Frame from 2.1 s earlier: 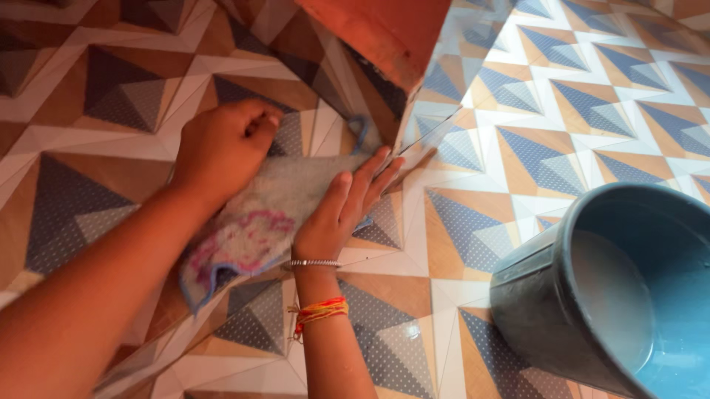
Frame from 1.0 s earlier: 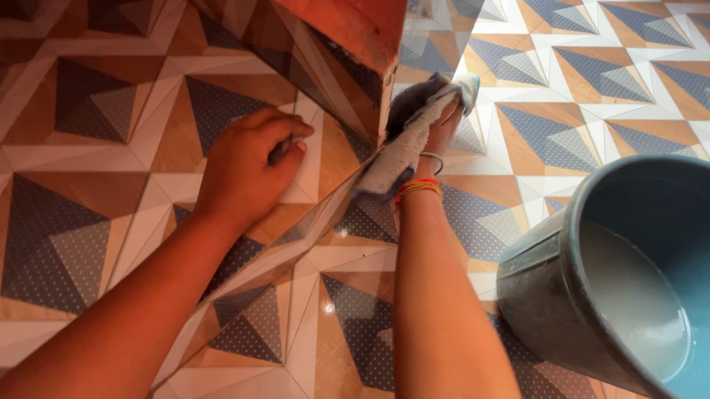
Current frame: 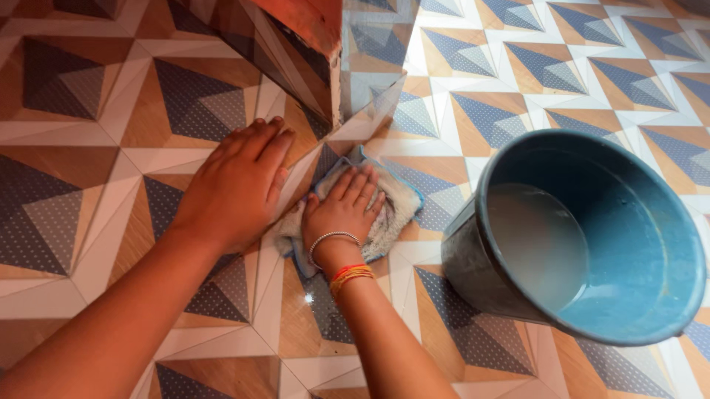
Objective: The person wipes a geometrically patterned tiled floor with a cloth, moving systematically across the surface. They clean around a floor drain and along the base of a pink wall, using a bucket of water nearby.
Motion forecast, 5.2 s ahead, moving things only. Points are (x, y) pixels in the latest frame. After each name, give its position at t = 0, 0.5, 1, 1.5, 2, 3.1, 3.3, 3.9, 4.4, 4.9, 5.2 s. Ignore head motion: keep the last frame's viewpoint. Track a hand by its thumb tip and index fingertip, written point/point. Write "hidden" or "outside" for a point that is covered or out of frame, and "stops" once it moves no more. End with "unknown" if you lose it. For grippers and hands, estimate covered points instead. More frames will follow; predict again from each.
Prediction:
grey cleaning cloth with blue trim and pink marks: (355, 213) (389, 200) (202, 346) (128, 241) (102, 207) (281, 146) (270, 128) (51, 263) (40, 281) outside (49, 201)
left hand: (282, 169)/(286, 131) (230, 204)/(228, 160) (133, 227)/(135, 168) outside outside outside outside outside outside outside outside
right hand: (315, 196)/(358, 169) (342, 187)/(377, 151) (162, 333)/(174, 291) (34, 272)/(37, 210) outside/(25, 152) (254, 150)/(237, 97) (211, 127)/(227, 69) (12, 263)/(33, 203) (101, 309)/(191, 284) outside outside

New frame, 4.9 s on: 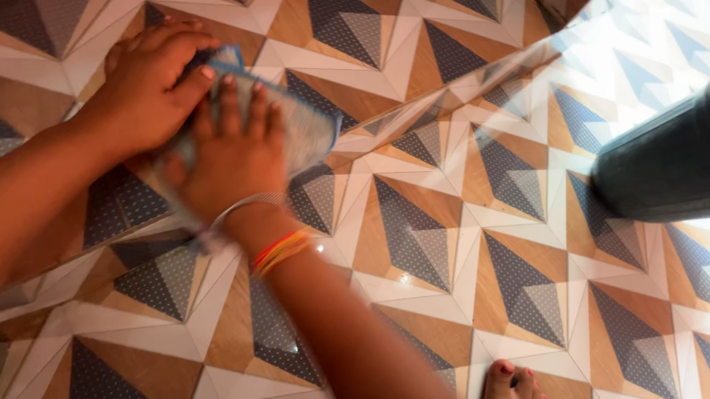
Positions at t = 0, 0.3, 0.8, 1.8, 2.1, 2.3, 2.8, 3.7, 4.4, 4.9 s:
grey cleaning cloth with blue trim and pink marks: (255, 139) (346, 73) (207, 117) (375, 101) (115, 132) (156, 119) (393, 66) (378, 82) (304, 92) (218, 126)
left hand: (204, 77)/(210, 44) (110, 77)/(100, 25) (77, 97)/(52, 60) (44, 79)/(14, 35) (11, 88)/outside (16, 93)/outside (22, 89)/outside (13, 97)/outside outside (16, 88)/outside
right hand: (173, 157)/(211, 88) (293, 50)/(327, 5) (195, 116)/(158, 81) (322, 65)/(370, 34) (34, 151)/(20, 95) (104, 127)/(72, 83) (345, 37)/(381, 2) (329, 57)/(343, 11) (267, 73)/(243, 51) (183, 93)/(174, 42)

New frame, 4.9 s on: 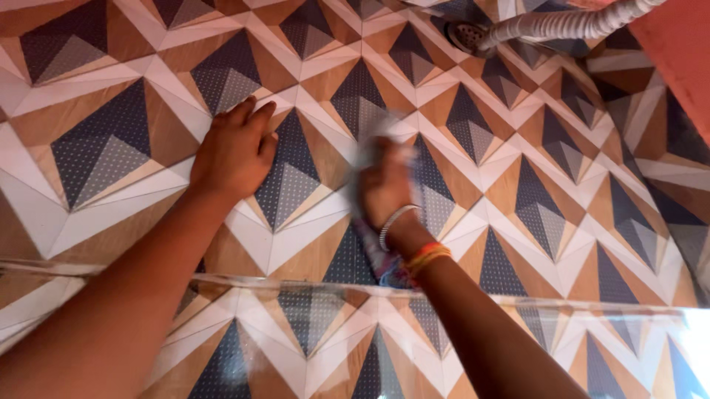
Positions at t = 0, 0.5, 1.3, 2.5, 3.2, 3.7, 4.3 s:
grey cleaning cloth with blue trim and pink marks: (384, 199) (349, 158) (301, 76) (407, 75) (327, 123) (327, 127) (452, 112)
left hand: (273, 131)/(271, 101) (276, 112)/(270, 95) (264, 105)/(256, 75) (258, 97)/(244, 66) (253, 88)/(246, 65) (277, 94)/(271, 66) (279, 93)/(273, 59)
right hand: (372, 168)/(382, 132) (331, 181)/(319, 141) (285, 74)/(289, 59) (385, 68)/(395, 40) (307, 122)/(305, 88) (286, 129)/(305, 92) (421, 101)/(444, 77)

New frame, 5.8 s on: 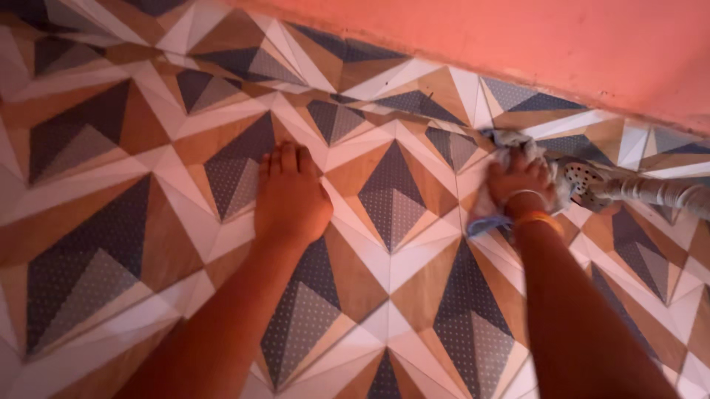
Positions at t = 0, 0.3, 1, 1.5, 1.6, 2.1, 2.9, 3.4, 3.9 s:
grey cleaning cloth with blue trim and pink marks: (519, 180) (377, 150) (525, 272) (459, 274) (530, 262) (349, 271) (550, 229) (320, 264) (532, 261)
left hand: (317, 180)/(300, 143) (317, 171)/(302, 139) (334, 186)/(332, 152) (320, 196)/(312, 158) (297, 196)/(289, 152) (294, 230)/(286, 181) (315, 228)/(303, 178) (307, 197)/(304, 169) (234, 225)/(225, 177)
right hand: (512, 160)/(533, 143) (342, 151)/(354, 117) (470, 249)/(506, 214) (441, 273)/(431, 228) (499, 254)/(502, 215) (307, 304)/(312, 244) (522, 217)/(548, 186) (257, 306)/(272, 245) (487, 238)/(514, 204)

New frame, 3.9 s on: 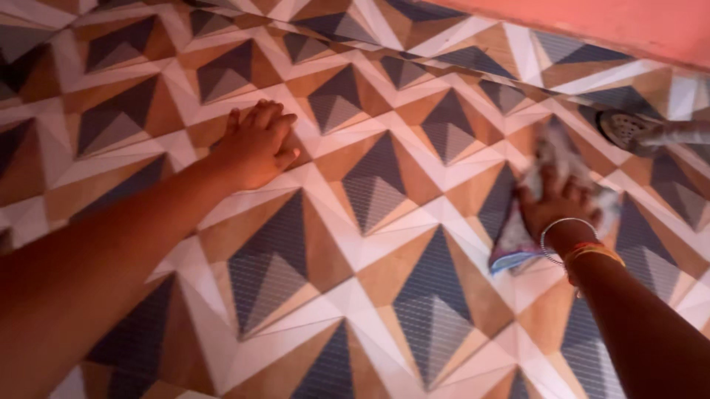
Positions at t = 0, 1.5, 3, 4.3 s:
grey cleaning cloth with blue trim and pink marks: (551, 205) (337, 193) (579, 160) (458, 112)
left hand: (295, 155)/(290, 118) (288, 146)/(278, 140) (293, 128)/(278, 92) (287, 125)/(283, 96)
right hand: (509, 181)/(540, 155) (306, 195)/(309, 160) (554, 145)/(577, 129) (409, 96)/(437, 81)

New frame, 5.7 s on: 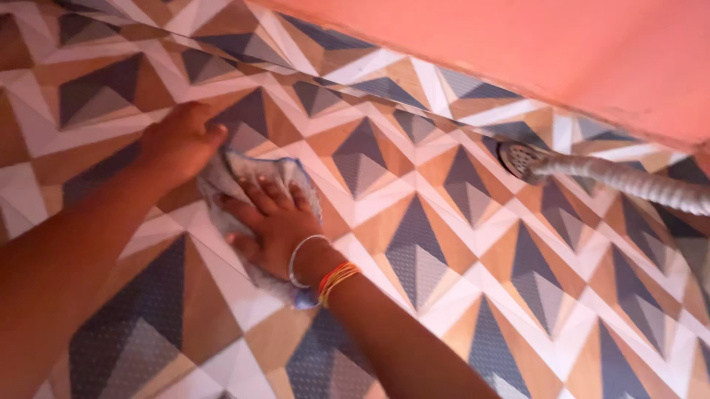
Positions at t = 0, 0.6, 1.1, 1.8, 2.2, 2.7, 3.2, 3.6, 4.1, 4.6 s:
grey cleaning cloth with blue trim and pink marks: (264, 211) (574, 259) (530, 185) (486, 216) (446, 258) (593, 288) (386, 220) (511, 244) (311, 220) (448, 242)
left hand: (223, 131)/(210, 111) (428, 200)/(427, 165) (448, 192)/(452, 169) (441, 199)/(444, 164) (410, 227)/(423, 203) (430, 230)/(442, 198) (369, 193)/(380, 165) (288, 189)/(297, 155) (277, 166)/(266, 134) (229, 186)/(217, 150)
right hand: (236, 237)/(227, 194) (553, 231)/(594, 223) (508, 166)/(532, 154) (462, 198)/(473, 174) (412, 255)/(421, 222) (562, 264)/(586, 241) (343, 226)/(368, 192) (488, 229)/(504, 200) (258, 252)/(287, 203) (418, 232)/(431, 198)

